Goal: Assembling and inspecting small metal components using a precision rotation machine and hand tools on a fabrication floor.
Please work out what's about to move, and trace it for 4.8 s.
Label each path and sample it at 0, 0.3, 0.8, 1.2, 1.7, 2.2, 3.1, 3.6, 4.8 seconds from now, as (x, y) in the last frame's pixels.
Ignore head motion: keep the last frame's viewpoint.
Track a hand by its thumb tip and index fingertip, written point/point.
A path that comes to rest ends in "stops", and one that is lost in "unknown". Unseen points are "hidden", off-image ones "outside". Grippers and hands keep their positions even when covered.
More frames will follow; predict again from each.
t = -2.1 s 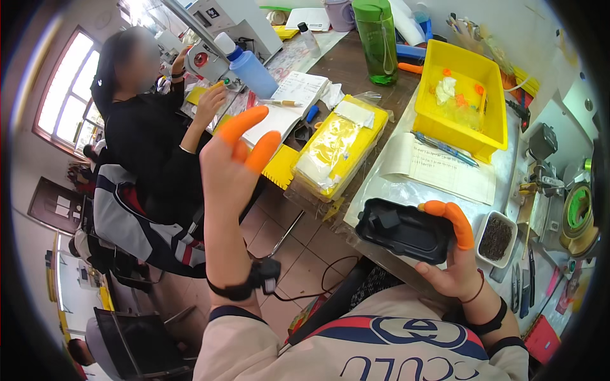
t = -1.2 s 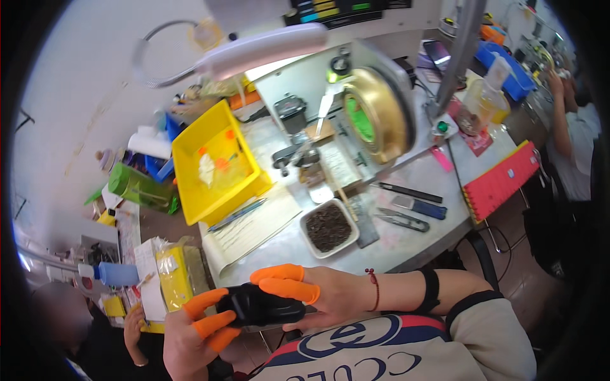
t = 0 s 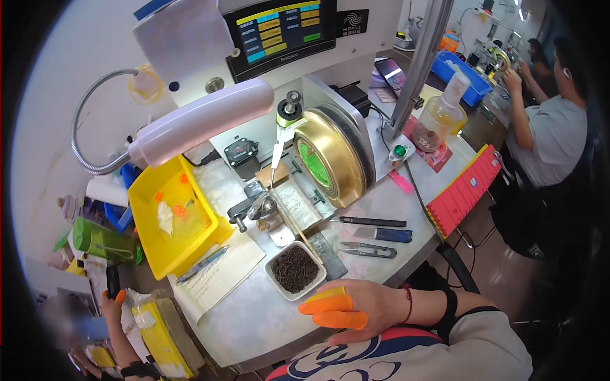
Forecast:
left hand: (121, 296)/(108, 292) (126, 279)/(110, 272) (81, 326)/(67, 316) (309, 282)/(343, 243) (386, 209)/(403, 174) (351, 234)/(367, 207) (323, 328)/(301, 291) (272, 312)/(262, 281) (301, 285)/(295, 257)
right hand: (330, 343)/(317, 321) (319, 326)/(309, 305) (345, 326)/(336, 308) (366, 325)/(361, 280) (404, 245)/(395, 186) (364, 270)/(371, 211) (529, 120)/(532, 108) (421, 91)/(414, 78) (392, 107)/(401, 82)

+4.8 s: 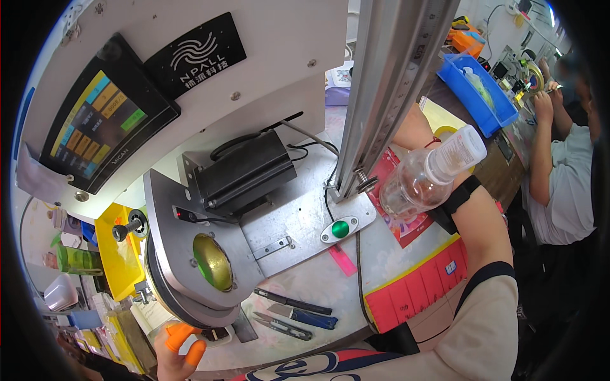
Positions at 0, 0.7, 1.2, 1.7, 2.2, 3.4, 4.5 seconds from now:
left hand: (204, 344)/(195, 327) (207, 341)/(202, 326) (208, 338)/(204, 326) (208, 338)/(205, 329) (211, 353)/(203, 342) outside outside/(308, 358)
right hand: (375, 126)/(395, 92) (378, 125)/(387, 82) (376, 113)/(381, 75) (348, 91)/(350, 60) (504, 69)/(499, 44) outside outside/(344, 375)

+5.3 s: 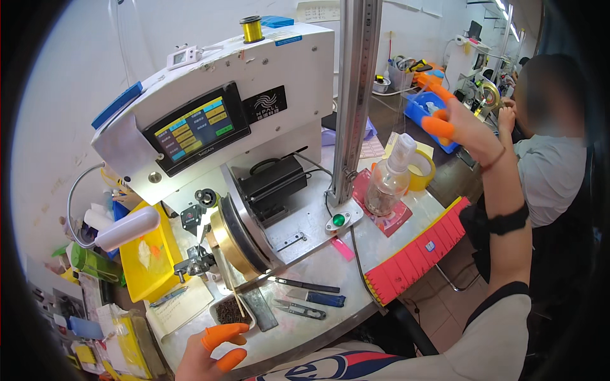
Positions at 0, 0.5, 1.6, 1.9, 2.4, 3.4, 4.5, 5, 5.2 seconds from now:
left hand: (244, 354)/(243, 331) (236, 333)/(234, 309) (243, 351)/(242, 330) (273, 369)/(270, 348) (284, 374)/(287, 353) (180, 278)/(172, 257) (178, 259)/(205, 252) (193, 259)/(187, 245) (207, 262)/(202, 254)
right hand: (424, 125)/(434, 90) (373, 64)/(373, 70) (517, 178)/(518, 149) (349, 341)/(343, 337) (262, 355)/(240, 333) (213, 257)/(210, 250) stops

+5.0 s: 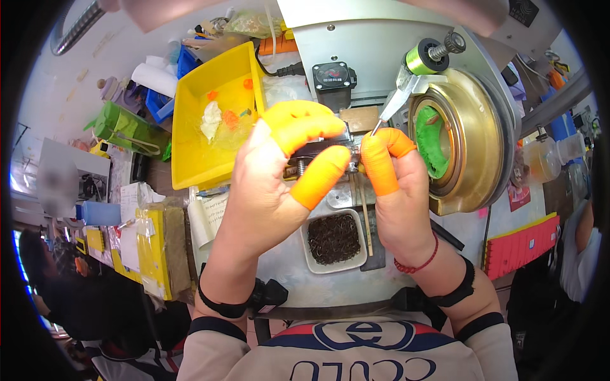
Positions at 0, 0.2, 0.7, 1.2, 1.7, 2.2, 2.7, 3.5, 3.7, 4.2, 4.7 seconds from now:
thin metal pin: (356, 150) (365, 150) (384, 232) (390, 228) (396, 224) (401, 221) (403, 219) (406, 215) stops
left hand: (331, 152)/(329, 123) (352, 163)/(356, 148) (376, 248)/(388, 245) (402, 243)/(402, 232) (407, 244)/(411, 226) (376, 242)/(392, 236) (357, 239)/(359, 246) (377, 239)/(390, 246) (380, 241)/(395, 247) (376, 245)/(395, 247) (366, 242)/(372, 234)
right hand: (366, 147)/(362, 139) (370, 151)/(365, 145) (394, 236)/(391, 232) (428, 218)/(429, 191) (456, 214)/(424, 183) (440, 242)/(428, 209) unknown

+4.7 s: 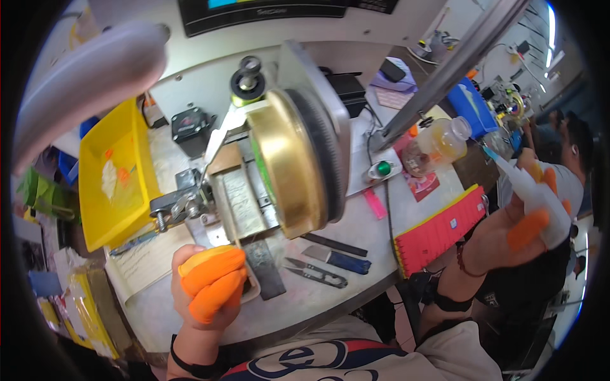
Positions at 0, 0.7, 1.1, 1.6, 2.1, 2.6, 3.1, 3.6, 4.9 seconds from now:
slim black utility knife: (334, 244) (334, 244) (334, 244) (358, 232) (363, 248) (362, 292) (318, 291) (309, 300) (329, 256)
thin metal pin: (272, 238) (261, 236) (256, 246) (264, 240) (273, 238) (273, 235) (274, 236) (272, 238) hidden
left hand: (243, 273)/(242, 265) (246, 249)/(235, 252) (255, 253)/(241, 256) (248, 246)/(240, 251) (259, 254)/(251, 256) (262, 257)/(261, 264) (258, 260)/(266, 262) (262, 263)/(250, 253) (250, 212)/(252, 197)
right hand: (543, 217)/(560, 191) (465, 135)/(481, 119) (360, 257)/(357, 236) (383, 251)/(385, 233) (342, 248)/(345, 235) (411, 328)/(406, 211) (295, 300)/(299, 213) (286, 315)/(288, 229) (363, 169)/(354, 152)

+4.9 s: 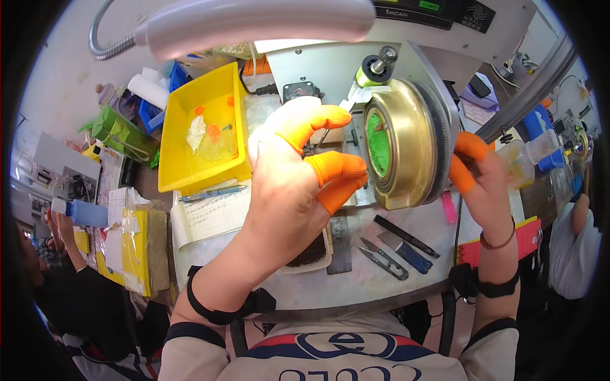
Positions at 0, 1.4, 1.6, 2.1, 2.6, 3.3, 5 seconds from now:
left hand: (348, 181)/(359, 164) (382, 255)/(390, 237) (391, 265)/(392, 244) (384, 264)/(391, 248) (377, 247)/(387, 240) (354, 251)/(371, 253) (348, 233)/(352, 212)
right hand: (446, 165)/(440, 148) (408, 253)/(412, 243) (404, 250)/(409, 241) (403, 251)/(406, 239) (398, 255)/(410, 235) (470, 181)/(486, 145) (512, 192)/(508, 174)

